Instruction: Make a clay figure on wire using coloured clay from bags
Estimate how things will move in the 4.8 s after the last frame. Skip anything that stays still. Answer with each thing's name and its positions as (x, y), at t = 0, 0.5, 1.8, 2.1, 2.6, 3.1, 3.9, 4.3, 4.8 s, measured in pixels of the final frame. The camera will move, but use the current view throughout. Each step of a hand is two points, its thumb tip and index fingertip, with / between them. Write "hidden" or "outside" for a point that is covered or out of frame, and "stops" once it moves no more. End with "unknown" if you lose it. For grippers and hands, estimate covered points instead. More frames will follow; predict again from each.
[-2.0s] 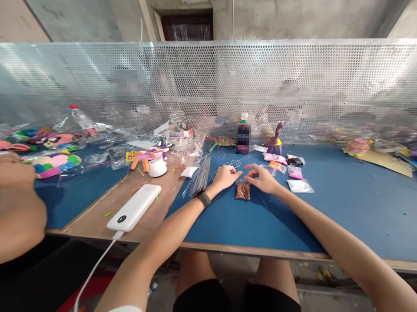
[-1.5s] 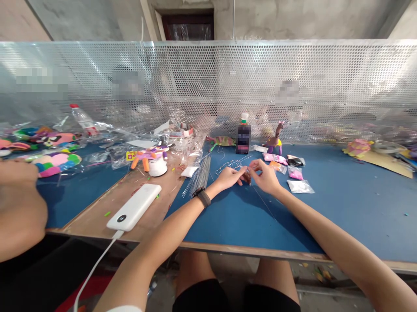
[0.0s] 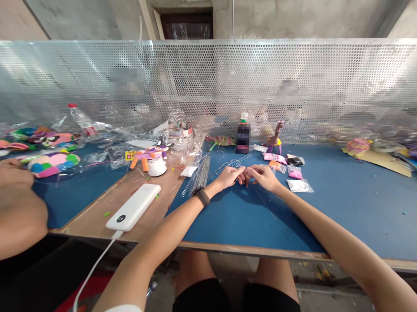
small clear bag of brown clay: (246, 178) (246, 179) (246, 180) (245, 181) (245, 172) (243, 170) (242, 171) (243, 170) (242, 168)
left hand: (246, 167)/(245, 180) (247, 166)/(245, 180) (246, 170)/(243, 182) (243, 172)/(241, 183) (243, 173)/(240, 180) (243, 176)/(239, 183) (243, 174)/(241, 182) (244, 174)/(240, 183) (245, 176)/(237, 163)
right hand: (247, 168)/(246, 176) (247, 168)/(246, 176) (248, 171)/(250, 180) (248, 175)/(248, 180) (246, 175)/(245, 175) (245, 180)/(247, 182) (244, 178)/(243, 175) (248, 171)/(251, 175) (252, 166)/(253, 166)

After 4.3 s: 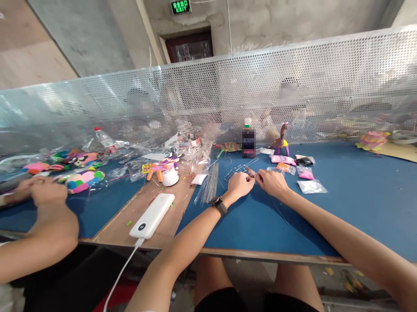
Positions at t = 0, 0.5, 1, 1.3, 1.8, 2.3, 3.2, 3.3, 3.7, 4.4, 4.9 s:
small clear bag of brown clay: (251, 174) (250, 172) (249, 177) (250, 178) (253, 179) (253, 178) (254, 183) stops
left hand: (252, 178)/(249, 187) (254, 180)/(244, 167) (255, 184)/(245, 179) (255, 183)/(246, 184) (257, 184)/(250, 183) (257, 180)/(248, 188) (258, 184)/(254, 186) (259, 185)/(255, 186) (261, 187)/(254, 192) (261, 180)/(259, 189) (261, 180)/(259, 189)
right hand: (256, 175)/(260, 178) (260, 169)/(261, 169) (255, 176)/(254, 176) (256, 179)/(256, 179) (255, 180)/(256, 179) (254, 179)/(256, 179) (256, 178)/(257, 176) (257, 178)/(257, 177) (257, 179)/(255, 177) stops

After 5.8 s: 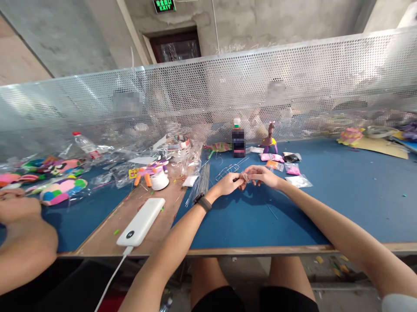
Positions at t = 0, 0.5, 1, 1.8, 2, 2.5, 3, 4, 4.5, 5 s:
dark brown clay lump: (236, 179) (237, 178) (236, 179) (237, 179) (234, 175) (234, 175) (233, 176) (237, 175) (241, 173) (245, 170)
left hand: (248, 180)/(245, 187) (249, 176)/(242, 188) (248, 178)/(244, 187) (249, 178)/(245, 187) (243, 171)/(239, 176) (245, 169)/(245, 173) (234, 160)/(233, 178) (243, 173)/(246, 173) (245, 169)/(244, 175) (247, 173)/(248, 169)
right hand: (246, 178)/(244, 174) (244, 175)/(241, 174) (242, 180)/(241, 177) (267, 149)/(259, 154) (256, 157)/(252, 162) (241, 181)/(243, 177) (246, 175)/(245, 172) (241, 175)/(240, 170) (242, 177)/(241, 169) (249, 169)/(246, 169)

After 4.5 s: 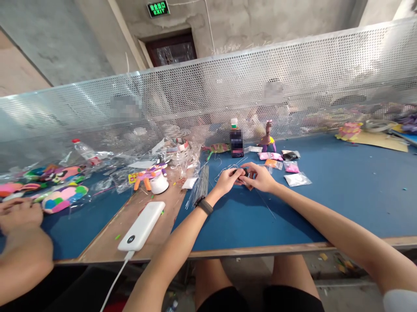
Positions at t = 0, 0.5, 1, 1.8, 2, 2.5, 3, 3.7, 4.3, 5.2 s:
dark brown clay lump: (240, 173) (244, 170) (244, 173) (243, 169) (244, 170) (242, 173) (246, 169) (243, 172) (248, 168) (242, 176)
left hand: (243, 169)/(243, 174) (245, 173)/(246, 169) (249, 176)/(247, 171) (241, 174)/(244, 170) (246, 177)/(246, 166) (242, 170)/(242, 174) (244, 172)/(248, 171) (241, 172)/(243, 176) (245, 175)/(248, 167) (248, 180)/(244, 180)
right hand: (241, 177)/(240, 169) (247, 169)/(245, 169) (247, 171)/(244, 170) (243, 175)/(242, 168) (247, 170)/(245, 166) (242, 182)/(240, 169) (250, 167)/(246, 166) (242, 177)/(242, 171) (251, 170)/(246, 166) (244, 174)/(249, 175)

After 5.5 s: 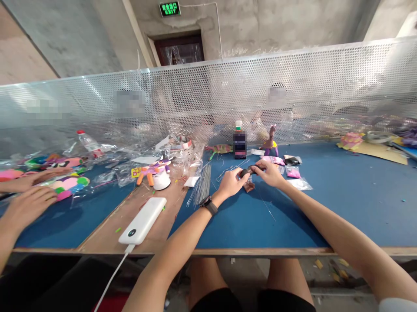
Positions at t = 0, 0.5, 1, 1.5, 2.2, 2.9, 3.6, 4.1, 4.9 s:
dark brown clay lump: (246, 172) (247, 171) (246, 175) (243, 175) (251, 169) (248, 173) (249, 176) (255, 173) (250, 175)
right hand: (252, 167)/(255, 170) (253, 164)/(251, 168) (249, 171)/(250, 173) (248, 173)/(244, 175) (255, 164)/(252, 164) (248, 178)/(248, 173) (247, 181)/(247, 176) (259, 164)/(259, 170) (250, 175)/(253, 177)

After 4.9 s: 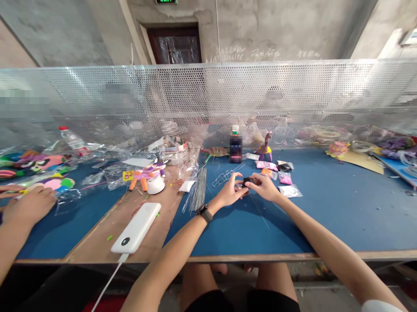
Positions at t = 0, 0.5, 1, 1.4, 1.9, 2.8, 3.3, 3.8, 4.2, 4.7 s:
right hand: (246, 183)/(248, 183) (247, 179)/(255, 188) (256, 170)/(257, 177) (245, 183)/(244, 179) (248, 179)/(251, 185) (244, 186)/(243, 178) (246, 183)/(244, 183) (255, 173)/(252, 177) (245, 188)/(242, 178) (244, 190)/(248, 192)

